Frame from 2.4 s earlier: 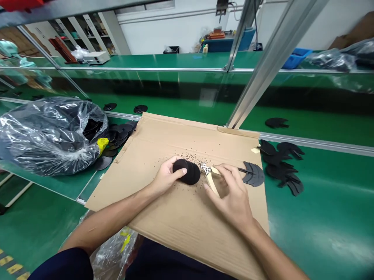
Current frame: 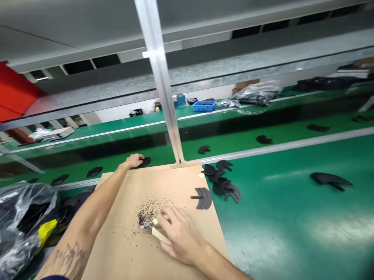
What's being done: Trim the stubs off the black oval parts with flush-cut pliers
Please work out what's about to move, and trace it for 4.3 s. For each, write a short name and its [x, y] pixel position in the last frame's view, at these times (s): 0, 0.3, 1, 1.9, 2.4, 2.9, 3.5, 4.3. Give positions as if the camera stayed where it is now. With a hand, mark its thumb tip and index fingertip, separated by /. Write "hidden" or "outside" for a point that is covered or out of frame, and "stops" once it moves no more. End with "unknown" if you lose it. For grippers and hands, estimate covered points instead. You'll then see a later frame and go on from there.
cream-handled flush-cut pliers: [155, 230] [152, 233] [151, 238] [154, 224] [158, 211] [158, 218] [154, 223] [151, 229]
black layered oval part: [143, 162] [140, 162] [133, 161] stops
black ribbed part with stem: [203, 149] [203, 149] [203, 150] [141, 228] [145, 211] [154, 203] [148, 210] [147, 210]
flat black oval piece: hidden hidden hidden hidden [85, 183] [141, 201] [139, 213] [141, 212]
left hand: [150, 159]/[147, 159] [173, 169]/[173, 171] [199, 150]/[202, 152] [145, 205]/[151, 207] [84, 183]/[87, 185] [137, 200]/[137, 191] [141, 209]/[145, 197] [143, 207]/[147, 199]
right hand: [161, 240]/[155, 219] [157, 244]/[156, 226] [156, 245]/[156, 229] [148, 229]/[146, 215] [150, 218]/[151, 205] [152, 227]/[153, 208] [147, 234]/[150, 216] [146, 239]/[146, 218]

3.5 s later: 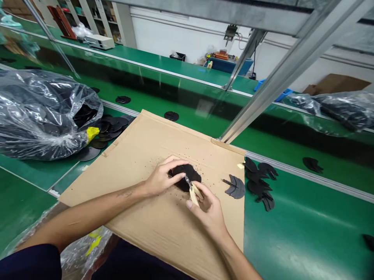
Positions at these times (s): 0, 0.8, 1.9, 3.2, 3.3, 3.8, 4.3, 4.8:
cream-handled flush-cut pliers: [193, 192] [190, 196] [188, 201] [192, 189] [192, 189] [189, 193] [197, 185] [198, 183]
black ribbed part with stem: [192, 178] [190, 177] [185, 182] [169, 178] [170, 178] [168, 180] [173, 188] [179, 177]
flat black oval piece: [181, 174] [180, 174] [176, 180] [170, 173] [171, 173] [169, 175] [174, 181] [175, 171]
left hand: [184, 173]/[190, 164] [186, 172]/[187, 165] [187, 182]/[189, 179] [177, 169]/[175, 169] [178, 170]/[176, 169] [177, 172]/[175, 172] [184, 183]/[184, 178] [183, 170]/[182, 166]
right hand: [186, 198]/[188, 182] [184, 201]/[185, 182] [183, 209]/[184, 186] [190, 195]/[192, 178] [190, 195]/[191, 179] [188, 197]/[186, 184] [200, 186]/[198, 174] [199, 185]/[200, 173]

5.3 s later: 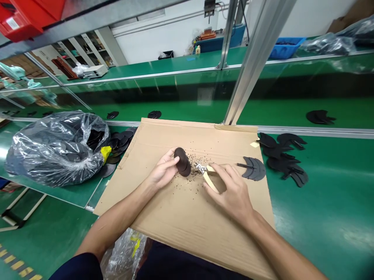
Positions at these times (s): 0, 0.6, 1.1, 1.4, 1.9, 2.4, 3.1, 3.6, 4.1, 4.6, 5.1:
cream-handled flush-cut pliers: [207, 174] [203, 179] [205, 178] [204, 178] [210, 174] [199, 188] [197, 191] [202, 186] [198, 188] [194, 187] hidden
black ribbed part with stem: [183, 164] [183, 167] [183, 168] [184, 165] [189, 170] [195, 171] [193, 174] [191, 120] [184, 123] [175, 118] [175, 118]
flat black oval piece: [180, 157] [184, 168] [185, 169] [185, 169] [185, 167] [188, 170] [188, 174] [191, 121] hidden hidden hidden
black ribbed part with stem: [320, 117] [320, 117] [320, 117] [320, 117] [320, 117] [320, 117] [320, 117] [320, 117] [320, 117] [320, 117] [318, 126]
left hand: [181, 156]/[179, 149] [186, 164]/[188, 160] [186, 164]/[188, 162] [186, 162]/[186, 160] [188, 163]/[190, 159] [193, 173]/[187, 169] [189, 174]/[192, 171] [193, 119]/[190, 119] [200, 122]/[196, 121] [298, 142]/[292, 138] [301, 130]/[296, 125]
right hand: [208, 179]/[207, 163] [206, 182]/[203, 170] [208, 179]/[206, 170] [209, 179]/[205, 171] [213, 174]/[210, 163] [200, 192]/[196, 175] [205, 192]/[195, 183] [208, 189]/[203, 174] [201, 197]/[201, 180] [199, 191]/[198, 189] unknown

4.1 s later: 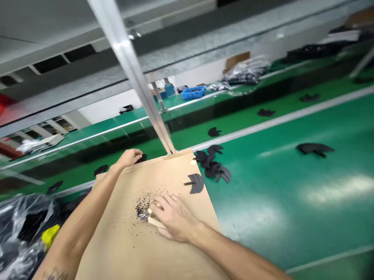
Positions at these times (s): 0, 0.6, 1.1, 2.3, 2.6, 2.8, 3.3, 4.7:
cream-handled flush-cut pliers: [152, 217] [148, 219] hidden [148, 215] [153, 199] [154, 197] [155, 198] [150, 208]
black ribbed part with stem: [141, 159] [127, 159] stops
black ribbed part with stem: [214, 132] [214, 132] [210, 133] [137, 219] [138, 194] [140, 192] stops
flat black oval piece: hidden hidden hidden hidden hidden hidden [75, 202] [138, 197]
left hand: [146, 155]/[144, 156] [213, 146]/[212, 143] [212, 138]/[210, 135] [149, 204]/[148, 203] [95, 193]/[101, 190] [70, 206]/[69, 203] [70, 209]/[77, 198] [136, 194]/[135, 195]
right hand: [158, 225]/[151, 208] [154, 219]/[154, 218] unknown

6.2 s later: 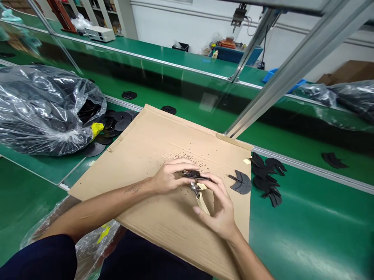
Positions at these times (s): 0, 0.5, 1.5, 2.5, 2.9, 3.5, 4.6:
cream-handled flush-cut pliers: [199, 194] [197, 196] [196, 196] [198, 196] [201, 182] [197, 185] [205, 177]
black ribbed part with stem: [194, 175] [193, 177] [187, 179] [186, 170] [176, 167] [177, 170] [185, 170]
flat black oval piece: [188, 173] [187, 176] [181, 179] [182, 164] [173, 169] [172, 172] [184, 165]
left hand: [195, 179]/[201, 169] [193, 179]/[200, 172] [195, 184]/[191, 180] [190, 166]/[187, 159] [186, 157]/[191, 156] [187, 161]/[193, 164] [191, 163]/[191, 160]
right hand: [193, 202]/[197, 179] [191, 203]/[194, 179] [191, 205]/[194, 180] [192, 204]/[194, 181] [196, 187]/[200, 171] [194, 191]/[194, 175] [203, 180]/[207, 168]

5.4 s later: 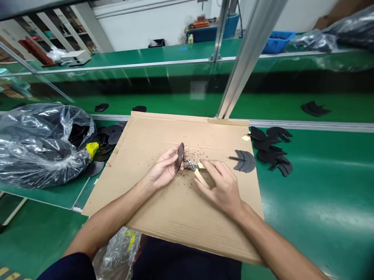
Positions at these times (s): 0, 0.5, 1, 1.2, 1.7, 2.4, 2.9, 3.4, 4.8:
cream-handled flush-cut pliers: [198, 171] [200, 170] [199, 172] [198, 171] [205, 166] [204, 165] [205, 165] [204, 172] [195, 180]
black ribbed part with stem: [180, 157] [182, 158] [181, 160] [179, 159] [182, 173] [181, 173] [181, 174] [188, 158] [181, 112]
flat black oval piece: [179, 159] [181, 160] [179, 162] [178, 161] [182, 164] [182, 164] [181, 166] [180, 155] [177, 112]
left hand: [181, 155]/[183, 143] [183, 157]/[182, 151] [182, 158]/[184, 149] [179, 157]/[182, 149] [183, 164]/[189, 154] [182, 163]/[190, 153] [183, 164]/[191, 154] [185, 156]/[180, 151] [177, 113]/[179, 112]
right hand: [198, 175]/[197, 159] [201, 173]/[198, 161] [200, 174]/[197, 164] [201, 174]/[198, 163] [205, 167]/[207, 155] [204, 168]/[206, 156] [206, 168]/[207, 155] [199, 179]/[198, 162] [196, 187]/[196, 171]

